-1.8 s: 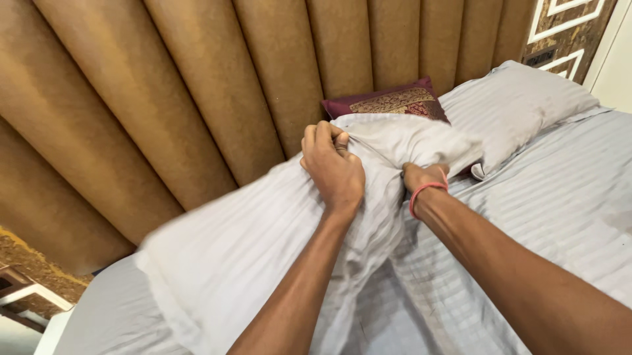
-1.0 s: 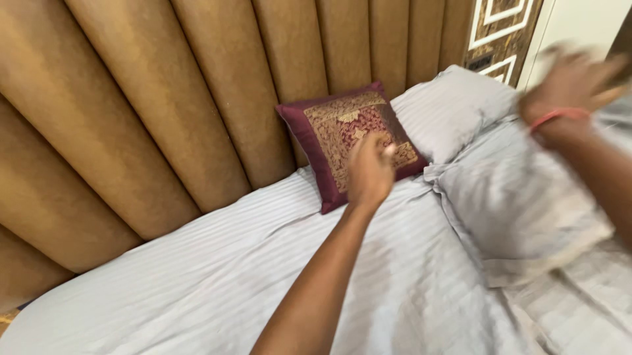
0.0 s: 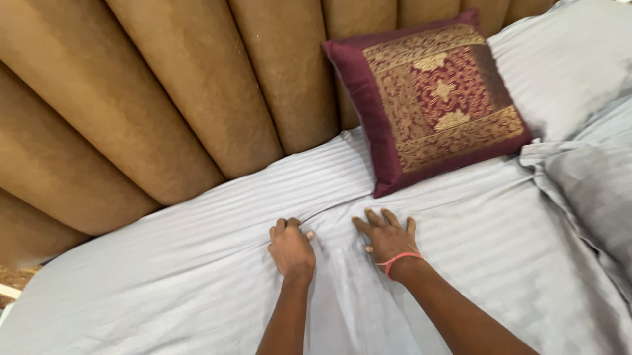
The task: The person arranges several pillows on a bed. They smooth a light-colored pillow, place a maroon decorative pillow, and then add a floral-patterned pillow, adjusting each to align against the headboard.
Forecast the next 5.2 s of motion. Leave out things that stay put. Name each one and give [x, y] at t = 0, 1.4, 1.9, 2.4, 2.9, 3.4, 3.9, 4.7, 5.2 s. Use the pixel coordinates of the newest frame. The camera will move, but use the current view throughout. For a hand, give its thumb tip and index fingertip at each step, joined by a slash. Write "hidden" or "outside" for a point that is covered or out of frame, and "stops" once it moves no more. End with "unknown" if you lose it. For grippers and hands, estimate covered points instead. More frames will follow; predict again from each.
light grey striped bed sheet: [346, 281] [268, 245] [276, 242] [302, 215] [338, 199] [354, 177] [350, 168] [348, 167] [337, 164]
left hand: [307, 232]/[299, 226] [303, 232]/[297, 219] [310, 238]/[314, 236] [312, 226]/[300, 228] [299, 217]/[302, 215] [292, 209]/[289, 203] [292, 201]/[290, 195] [293, 203]/[292, 191] [295, 194]/[294, 189]
right hand: [370, 248]/[356, 219] [352, 203]/[348, 199] [350, 201]/[347, 198] [341, 204]/[344, 198] [342, 215]/[339, 197] [327, 202]/[325, 187] [319, 184]/[317, 179] [318, 175]/[317, 175] [316, 180]/[315, 172]

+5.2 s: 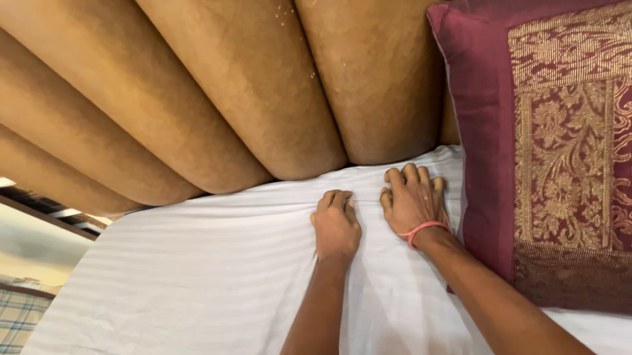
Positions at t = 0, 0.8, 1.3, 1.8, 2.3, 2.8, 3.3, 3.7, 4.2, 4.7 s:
light grey striped bed sheet: [375, 291] [360, 276] [362, 268] [371, 261] [370, 262] [368, 263] [367, 266] stops
left hand: [350, 203]/[352, 195] [351, 200]/[341, 186] [356, 185]/[350, 181] [349, 176]/[350, 171] [359, 175]/[354, 171] [360, 170]/[356, 175] [360, 172]/[357, 166] [364, 172]/[349, 175] [356, 176]/[348, 167] [360, 170]/[360, 168]
right hand: [386, 192]/[389, 179] [397, 184]/[393, 186] [395, 173]/[392, 166] [382, 176]/[379, 164] [378, 178]/[381, 172] [369, 176]/[378, 177] [367, 178]/[376, 173] [366, 188]/[375, 164] [366, 185]/[379, 167] [364, 183]/[376, 162]

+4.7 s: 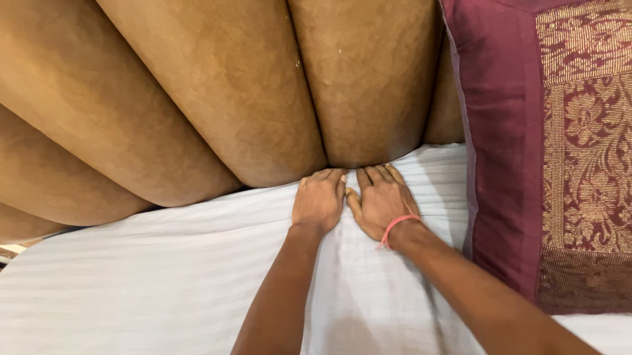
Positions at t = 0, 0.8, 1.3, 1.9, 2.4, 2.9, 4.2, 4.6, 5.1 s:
light grey striped bed sheet: [355, 286] [350, 290] [360, 293] [357, 293] [366, 295] [372, 295] [346, 283] [336, 274] [333, 279]
left hand: [343, 177]/[344, 175] [350, 186]/[350, 184] [354, 192]/[354, 189] [365, 194]/[360, 188] [368, 190]/[363, 192] [369, 183]/[364, 191] [306, 221]/[300, 199] [293, 199]/[296, 198] [297, 197]/[294, 194]
right hand: [348, 192]/[361, 169] [361, 200]/[367, 185] [372, 209]/[381, 189] [368, 206]/[383, 181] [373, 200]/[385, 177] [376, 201]/[380, 185] [372, 198]/[383, 189] [362, 195]/[374, 189] [344, 206]/[342, 192]

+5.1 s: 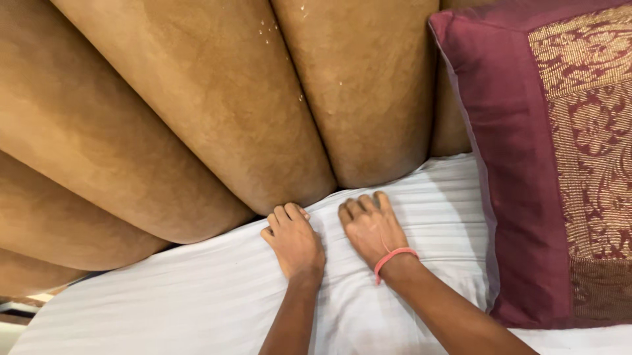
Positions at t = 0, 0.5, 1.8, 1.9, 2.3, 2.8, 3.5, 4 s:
light grey striped bed sheet: [351, 301] [341, 318] [307, 317] [308, 316] [306, 318] [315, 327] hidden hidden
left hand: [303, 217]/[299, 215] [306, 215]/[301, 216] [290, 229]/[291, 224] [288, 228]/[289, 224] [291, 235]/[290, 228] [298, 232]/[293, 232] [317, 222]/[311, 209] [408, 272]/[407, 258]
right hand: [353, 222]/[348, 207] [326, 241]/[316, 217] [296, 233]/[309, 224] [297, 232]/[310, 225] [301, 232]/[312, 213] [316, 265]/[311, 247] [459, 307]/[460, 273] outside

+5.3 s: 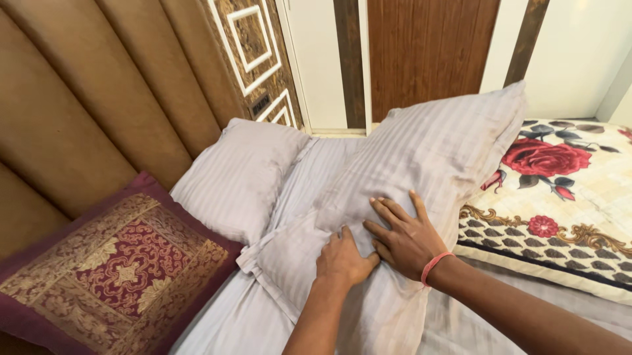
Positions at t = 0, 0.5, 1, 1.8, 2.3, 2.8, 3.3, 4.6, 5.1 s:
light grey striped pillow: [395, 202] [404, 202] [401, 205] [224, 272] outside outside outside outside outside
left hand: [379, 259]/[341, 225] [389, 265]/[332, 220] [373, 249]/[334, 244] [159, 278]/[140, 286] outside outside unknown
right hand: [377, 243]/[367, 221] [387, 234]/[394, 188] [395, 224]/[472, 192] [243, 252]/[287, 190] outside/[51, 282] outside unknown

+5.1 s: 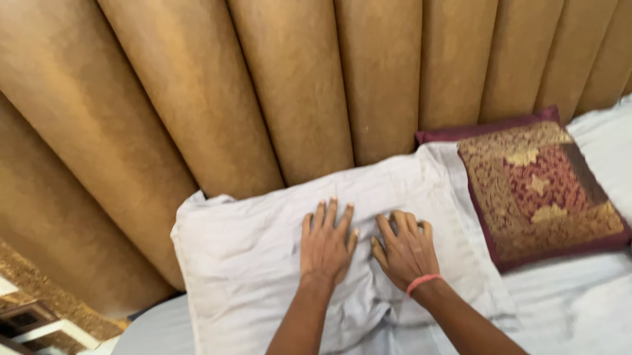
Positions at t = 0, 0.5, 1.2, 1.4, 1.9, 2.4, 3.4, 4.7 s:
light grey striped pillow: [336, 256] [335, 245] [341, 255] [347, 261] [349, 253] [349, 239] [336, 248] [350, 255]
left hand: [359, 230]/[350, 202] [380, 212]/[366, 184] [381, 233]/[374, 201] [361, 236]/[348, 207] [273, 250]/[264, 220] [275, 251]/[268, 224] [369, 223]/[364, 196] [333, 236]/[316, 211]
right hand: [372, 241]/[379, 219] [390, 222]/[395, 193] [390, 226]/[396, 201] [391, 228]/[397, 204] [285, 248]/[278, 225] [284, 247]/[277, 222] [371, 220]/[366, 193] [341, 242]/[344, 213]

